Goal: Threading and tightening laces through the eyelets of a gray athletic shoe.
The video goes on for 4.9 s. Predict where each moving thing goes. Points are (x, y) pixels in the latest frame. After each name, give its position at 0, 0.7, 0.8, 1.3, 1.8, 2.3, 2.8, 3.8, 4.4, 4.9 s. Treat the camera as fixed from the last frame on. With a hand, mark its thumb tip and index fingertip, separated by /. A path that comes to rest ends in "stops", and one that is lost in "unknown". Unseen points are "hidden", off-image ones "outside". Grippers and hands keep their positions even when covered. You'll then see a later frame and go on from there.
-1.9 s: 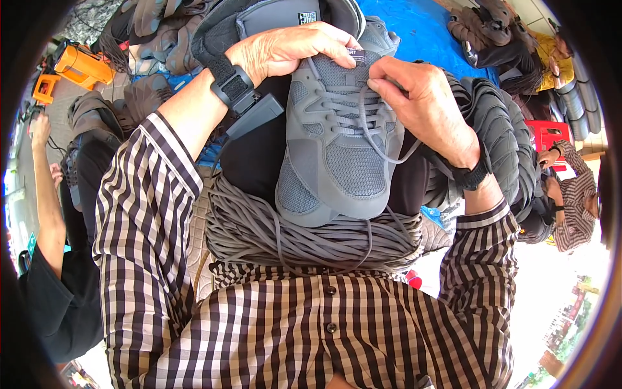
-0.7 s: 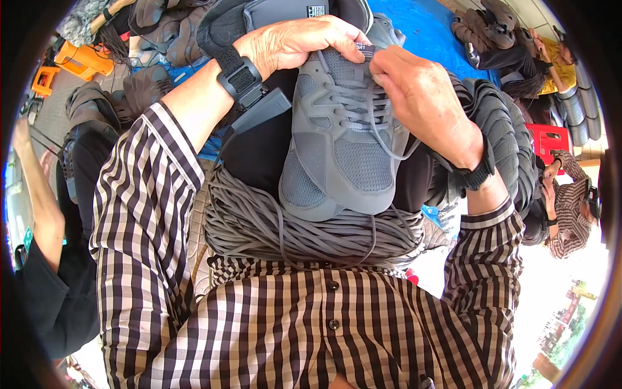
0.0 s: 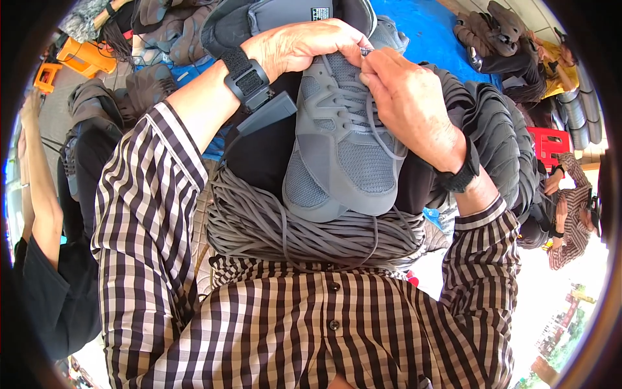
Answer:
gray mesh shoe upper: (354, 133) (336, 185) (366, 115) (366, 115) (355, 130) (356, 130) (352, 132) (358, 129) (366, 131) (366, 131)
flat gray shoelace: (367, 115) (365, 101) (365, 98) (366, 97) (354, 95) (356, 95) (353, 97) (351, 95) (369, 99) (388, 87)
left hand: (353, 56)/(364, 63) (341, 73)/(358, 59) (353, 42)/(356, 40) (345, 105)/(327, 114) (277, 89)/(270, 98) (270, 97)/(263, 104) (236, 84)/(234, 84) (221, 91)/(231, 73) (369, 67)/(375, 61) (337, 73)/(338, 72)
right hand: (370, 76)/(375, 70) (314, 104)/(319, 100) (284, 197)/(284, 186) (306, 193)/(312, 183) (397, 73)/(393, 67) (396, 89)/(401, 86) (390, 92)/(395, 90) (394, 98)/(396, 86) (414, 73)/(412, 69) (523, 69)/(510, 63)

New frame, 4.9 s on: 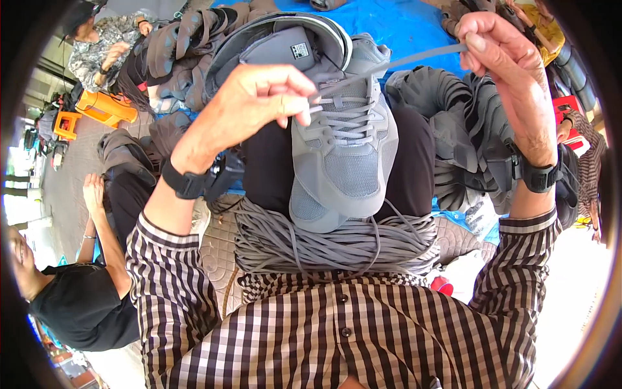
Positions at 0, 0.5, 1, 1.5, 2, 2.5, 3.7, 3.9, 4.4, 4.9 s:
flat gray shoelace: (350, 102) (327, 123) (337, 119) (331, 120) (330, 121) (333, 123) (341, 126) (341, 124) (365, 109) (362, 112)
left hand: (308, 101)/(313, 100) (282, 143)/(293, 113) (326, 97)/(329, 107) (322, 91)/(321, 92) (318, 100)/(314, 100) (326, 103)/(320, 110) (339, 103)/(341, 110) (332, 103)/(336, 107) (327, 93)/(342, 79) (321, 101)/(336, 86)
right hand: (472, 35)/(461, 35) (348, 111)/(345, 105) (343, 89)/(344, 93) (335, 74)/(342, 71) (332, 76)/(337, 79) (337, 73)/(339, 79) (363, 102)/(360, 95) (373, 94)/(366, 89) (523, 112)/(522, 105) (555, 149)/(554, 141)

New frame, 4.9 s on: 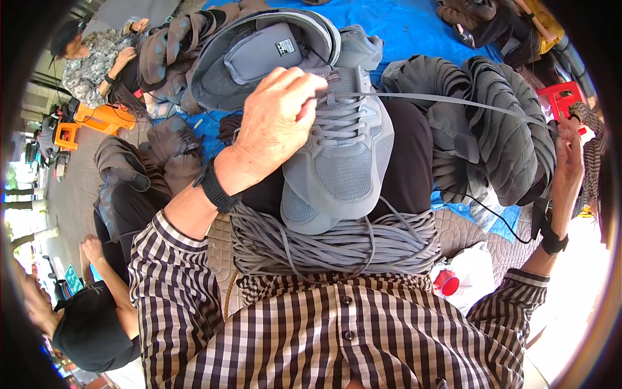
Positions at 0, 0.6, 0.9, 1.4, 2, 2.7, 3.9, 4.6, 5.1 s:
flat gray shoelace: (356, 107) (341, 110) (336, 115) stops
left hand: (307, 100)/(320, 85) (303, 94)/(297, 82) (314, 105)/(292, 107) (311, 101)/(311, 112) (320, 108)/(311, 114) (283, 109)/(275, 120) (227, 128)/(232, 116) (218, 166)/(216, 166) (220, 162)/(219, 161)
right hand: (558, 139)/(557, 130) (399, 94)/(402, 90) (369, 93)/(377, 106) (385, 94)/(381, 89) (416, 90)/(415, 89) (431, 98)/(436, 98) (467, 101)/(467, 100) (482, 115)/(480, 111) (380, 78)/(379, 73)

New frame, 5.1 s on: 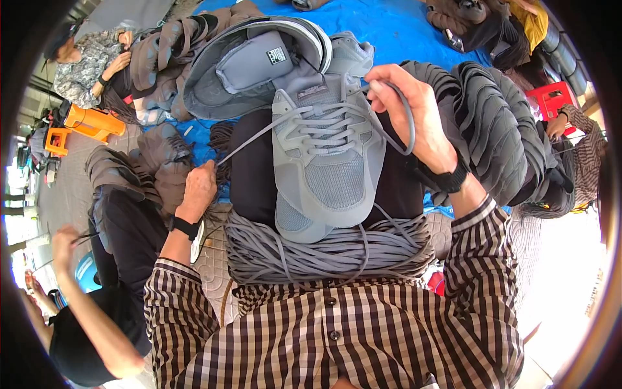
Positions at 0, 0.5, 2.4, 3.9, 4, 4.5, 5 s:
left hand: (211, 170)/(211, 169) (212, 165)/(212, 163) (286, 110)/(286, 102) (280, 116)/(278, 114) (284, 120)/(282, 118) (282, 98)/(294, 86) (289, 121)/(293, 104)
right hand: (374, 87)/(373, 82) (365, 89)/(367, 84) (361, 98)/(358, 88) (408, 41)/(403, 40) (420, 51)/(417, 50) (325, 94)/(321, 89) (329, 83)/(329, 78)

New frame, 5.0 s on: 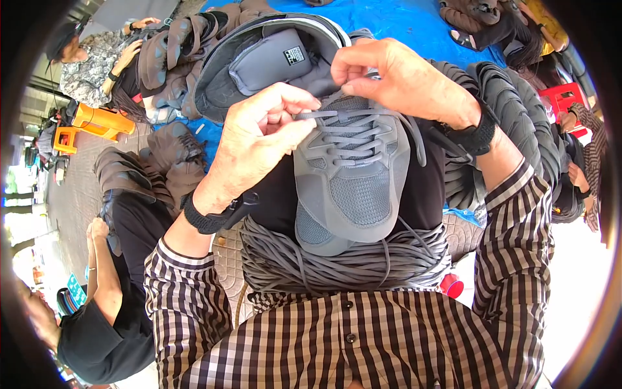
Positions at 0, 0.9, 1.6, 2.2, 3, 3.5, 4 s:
flat gray shoelace: (352, 130) (350, 128) (354, 125) (356, 128) (342, 117) (339, 117) (336, 116)
left hand: (309, 127)/(313, 108) (291, 92)/(300, 83) (354, 94)/(357, 96) (364, 100)/(364, 106) (216, 122)/(206, 121) (235, 131)/(232, 139) (207, 188)/(213, 196)
right hand: (351, 85)/(351, 80) (398, 79)/(389, 67) (387, 101)/(387, 98) (379, 101)/(383, 102) (378, 103)/(382, 100) (394, 98)/(393, 89) (391, 78)/(399, 81)

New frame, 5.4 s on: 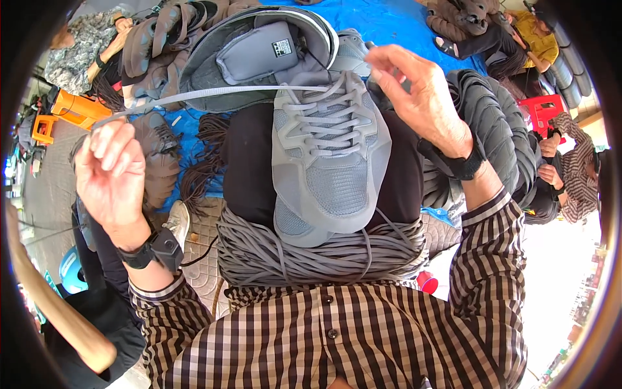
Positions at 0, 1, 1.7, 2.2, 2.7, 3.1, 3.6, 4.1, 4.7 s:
flat gray shoelace: (326, 109) (329, 103) (328, 102) (333, 103) (343, 74) (357, 74) (356, 88) (346, 112) (334, 106)
left hand: (86, 140)/(91, 156) (129, 63)/(140, 60) (122, 33)/(138, 26) outside unknown
right hand: (376, 76)/(370, 63) (340, 87)/(348, 73) (371, 20)/(354, 24) (467, 9)/(441, 10) outside unknown

